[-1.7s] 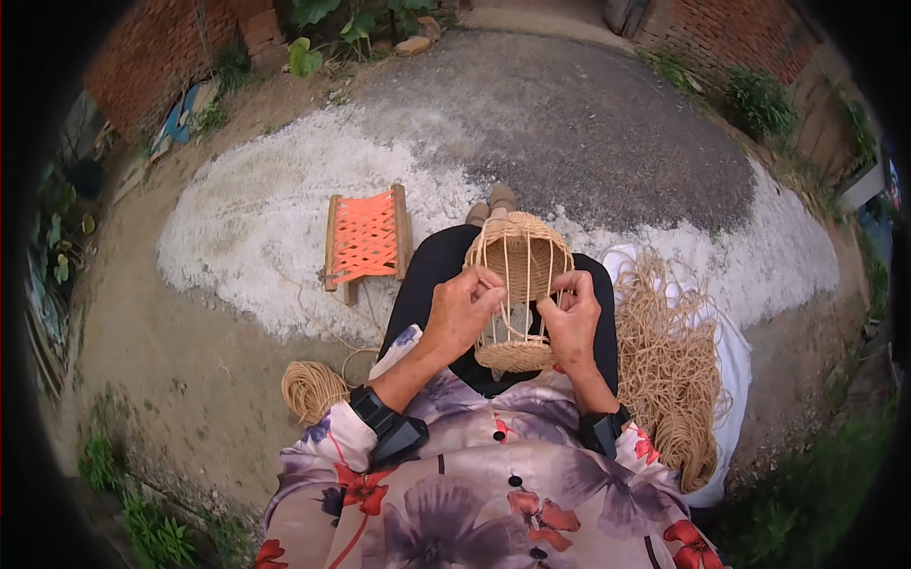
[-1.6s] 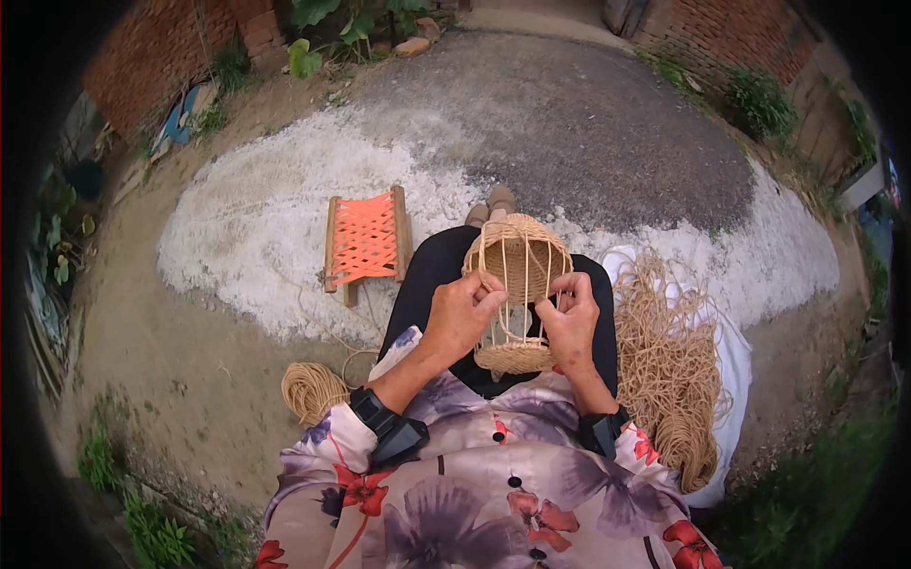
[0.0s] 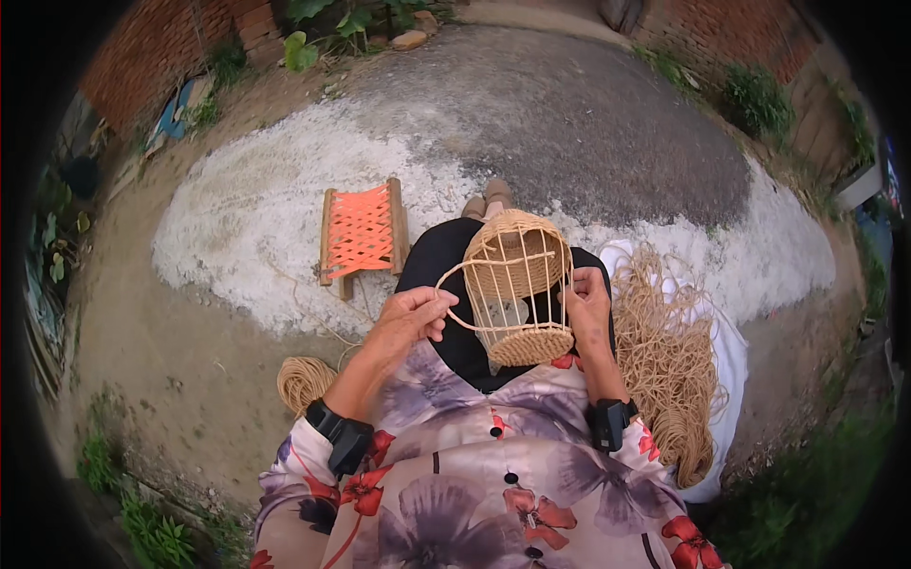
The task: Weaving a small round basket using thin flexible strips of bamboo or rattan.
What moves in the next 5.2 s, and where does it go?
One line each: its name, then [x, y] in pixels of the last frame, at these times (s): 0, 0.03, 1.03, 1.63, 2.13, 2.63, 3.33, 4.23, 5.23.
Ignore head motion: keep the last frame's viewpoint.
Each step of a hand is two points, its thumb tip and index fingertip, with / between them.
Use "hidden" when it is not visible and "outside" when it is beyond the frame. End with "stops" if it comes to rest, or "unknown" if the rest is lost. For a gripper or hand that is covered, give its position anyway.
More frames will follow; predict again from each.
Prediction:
short tan weaving strand: [441, 282] [445, 279] [491, 298] [476, 315] [465, 263] [498, 273] [531, 293] [463, 314] [518, 279]
left hand: [448, 299]/[455, 303] [454, 294]/[462, 298] [486, 312]/[483, 291] [448, 333]/[459, 333] [484, 274]/[489, 276] [488, 291]/[491, 283] [501, 319]/[512, 298] [454, 327]/[460, 326] [493, 290]/[488, 284]
right hand: [565, 291]/[571, 277] [565, 292]/[571, 278] [562, 294]/[566, 284] [562, 292]/[566, 283] [553, 290]/[553, 284] [577, 284]/[584, 278] [529, 287]/[552, 263] [533, 296]/[555, 256] [540, 301]/[557, 267]

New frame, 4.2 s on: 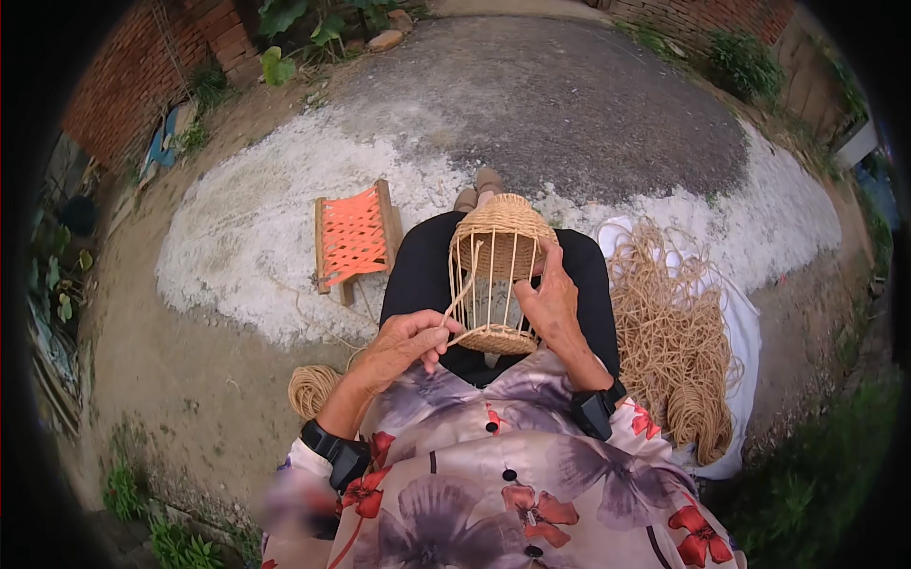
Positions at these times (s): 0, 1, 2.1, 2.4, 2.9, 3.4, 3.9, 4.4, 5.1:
short tan weaving strand: [453, 310] [508, 268] [457, 287] [444, 300] [454, 254] [458, 248] hidden hidden hidden
left hand: [443, 324]/[451, 322] [482, 282]/[477, 276] [467, 302]/[479, 289] [440, 314]/[449, 300] [469, 285]/[468, 267] [474, 291]/[465, 254] [493, 289]/[503, 257] [447, 316]/[453, 293] [463, 290]/[467, 257]
right hand: [524, 284]/[543, 241] [533, 288]/[547, 251] [544, 278]/[555, 251] [547, 278]/[556, 251] [544, 279]/[552, 255] [551, 279]/[561, 254] [527, 281]/[545, 246] stops

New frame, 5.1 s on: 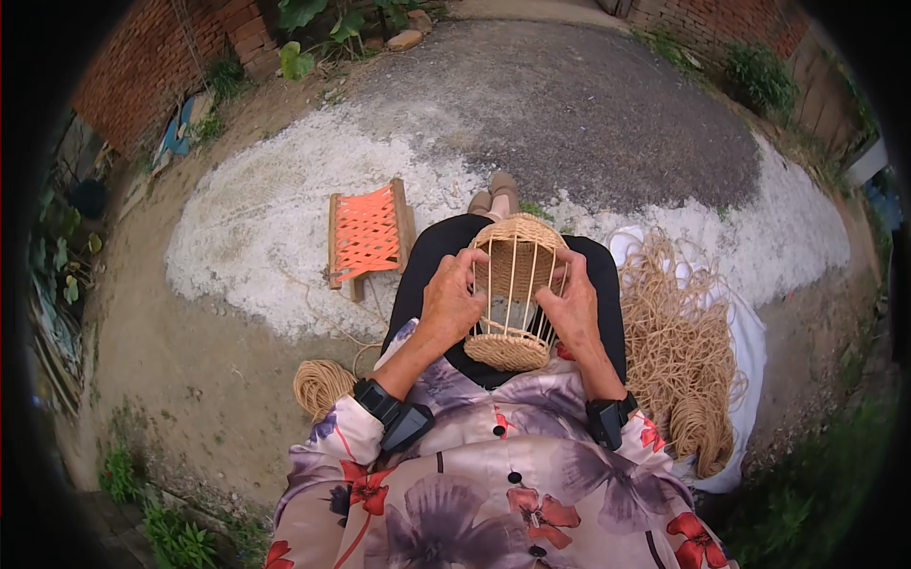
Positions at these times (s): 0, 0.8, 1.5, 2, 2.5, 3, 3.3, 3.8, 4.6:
small woven basket: [514, 292] [514, 288] [515, 286] [513, 288] [516, 289] [518, 283] [503, 278] [494, 277] [530, 283]
short tan weaving strand: hidden [513, 326] [516, 328] [486, 322] [495, 323] [501, 314] [473, 303] [441, 295] hidden
long tan weaving strand: hidden hidden hidden hidden hidden hidden hidden [638, 291] [610, 305]
left hand: [475, 292]/[480, 259] [490, 325]/[501, 305] [502, 332]/[502, 318] [477, 315]/[474, 307] [491, 317]/[485, 306] [491, 299]/[489, 297] [481, 296]/[486, 281] [441, 273]/[436, 256] [532, 323]/[550, 255]
right hand: [540, 290]/[558, 256] [555, 284]/[568, 256] [548, 339]/[544, 326] [540, 292]/[551, 280] [547, 290]/[555, 284] [550, 288]/[555, 286] [539, 283]/[547, 281] [617, 299]/[615, 296] [589, 338]/[590, 342]

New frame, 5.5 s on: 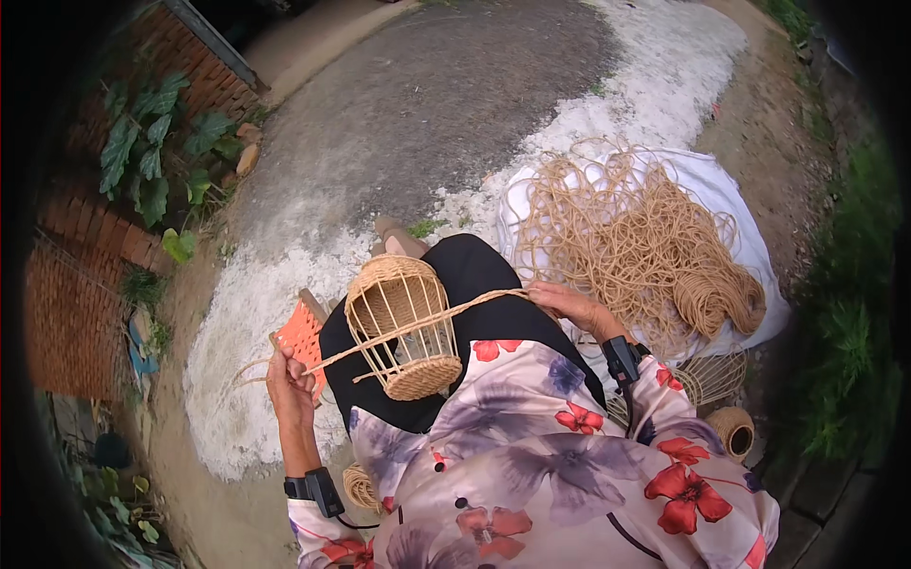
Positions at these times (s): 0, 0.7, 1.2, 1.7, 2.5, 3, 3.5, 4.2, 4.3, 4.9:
long tan weaving strand: [413, 326] [407, 336] [414, 350] [420, 350] [432, 333] [433, 332] [418, 338] [326, 360] [324, 358] [316, 344]
left hand: [275, 349]/[291, 351] [257, 389]/[237, 377] [328, 373]/[328, 371] [383, 364]/[373, 338] [315, 364]/[318, 369] [300, 374]/[303, 381] [355, 359]/[353, 343] [325, 373]/[330, 372] [324, 370]/[329, 372] [322, 358]/[323, 368]
right hand: [534, 293]/[525, 303] [531, 296]/[515, 261] [490, 335]/[487, 334] [454, 349]/[457, 341] [534, 311]/[529, 311] [546, 308]/[545, 312] [491, 333]/[495, 335] [543, 273]/[541, 277] [556, 279]/[554, 283] [629, 320]/[627, 324]

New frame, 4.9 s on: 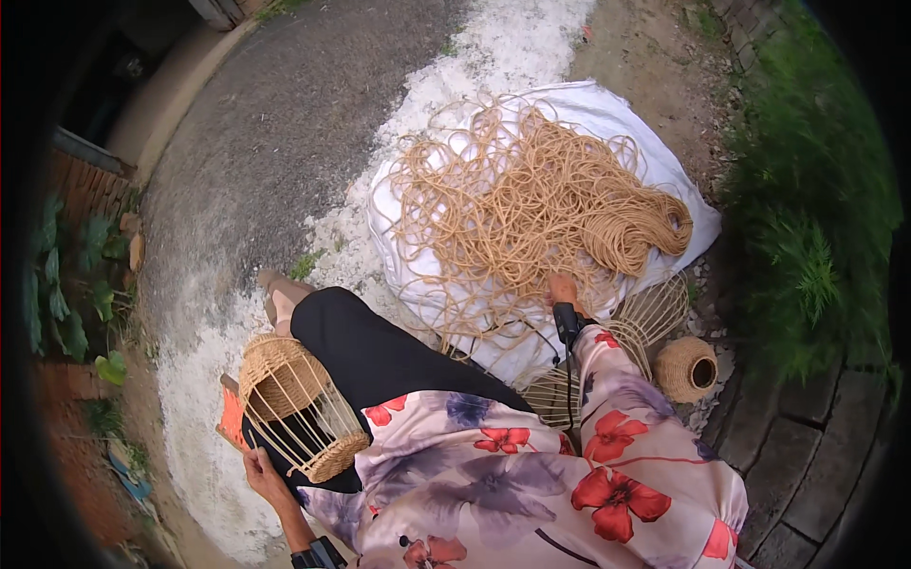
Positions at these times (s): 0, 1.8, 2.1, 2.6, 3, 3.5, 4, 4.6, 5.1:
long tan weaving strand: [245, 441] [262, 398] [295, 424] [286, 499] [301, 464] [289, 461] [286, 447] [287, 438] [290, 435]
left hand: [256, 452]/[261, 459] [258, 465]/[282, 458] [309, 451]/[331, 447] [219, 562]/[218, 556] [299, 488]/[277, 464] [254, 563]/[256, 561] [246, 538]/[232, 529] [255, 529]/[260, 526] [265, 531]/[258, 527]
right hand: [539, 279]/[539, 282] [298, 431]/[277, 414] [335, 454]/[301, 448] [378, 411]/[375, 397] [316, 454]/[320, 443] [379, 312]/[385, 312] [325, 385]/[326, 379] [367, 319]/[371, 317] [353, 329]/[357, 329]

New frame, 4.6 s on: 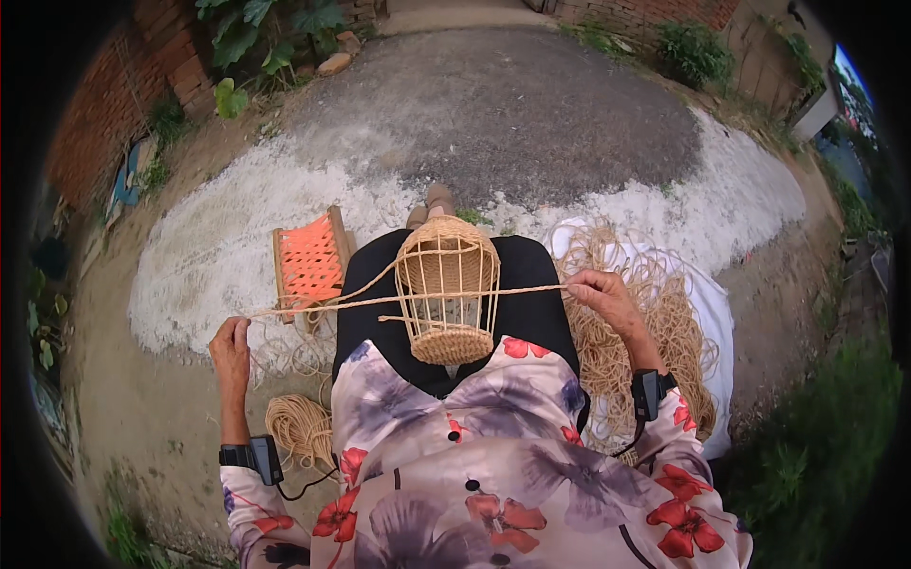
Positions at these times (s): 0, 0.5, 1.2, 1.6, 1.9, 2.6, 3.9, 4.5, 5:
small woven basket: [447, 290] [447, 290] [452, 286] [460, 282] [470, 287] [454, 290] stops
long tan weaving strand: [406, 297] [404, 299] [384, 317] [376, 307] [411, 321] [440, 310] [477, 265] [484, 278] [434, 294]
left hand: [240, 324]/[243, 327] [242, 336]/[239, 326] [383, 330]/[391, 328] [375, 322]/[381, 320] [408, 331]/[405, 333] [434, 321]/[429, 323] [430, 330]/[422, 326] [441, 312]/[439, 301] [459, 321]/[447, 319]
right hand: [569, 291]/[565, 293] [564, 286]/[561, 289] [426, 291]/[422, 278] [507, 264]/[505, 264] [518, 273]/[513, 273] [504, 257]/[499, 255] [521, 237]/[517, 235] [460, 297]/[447, 283] [441, 273]/[439, 266]

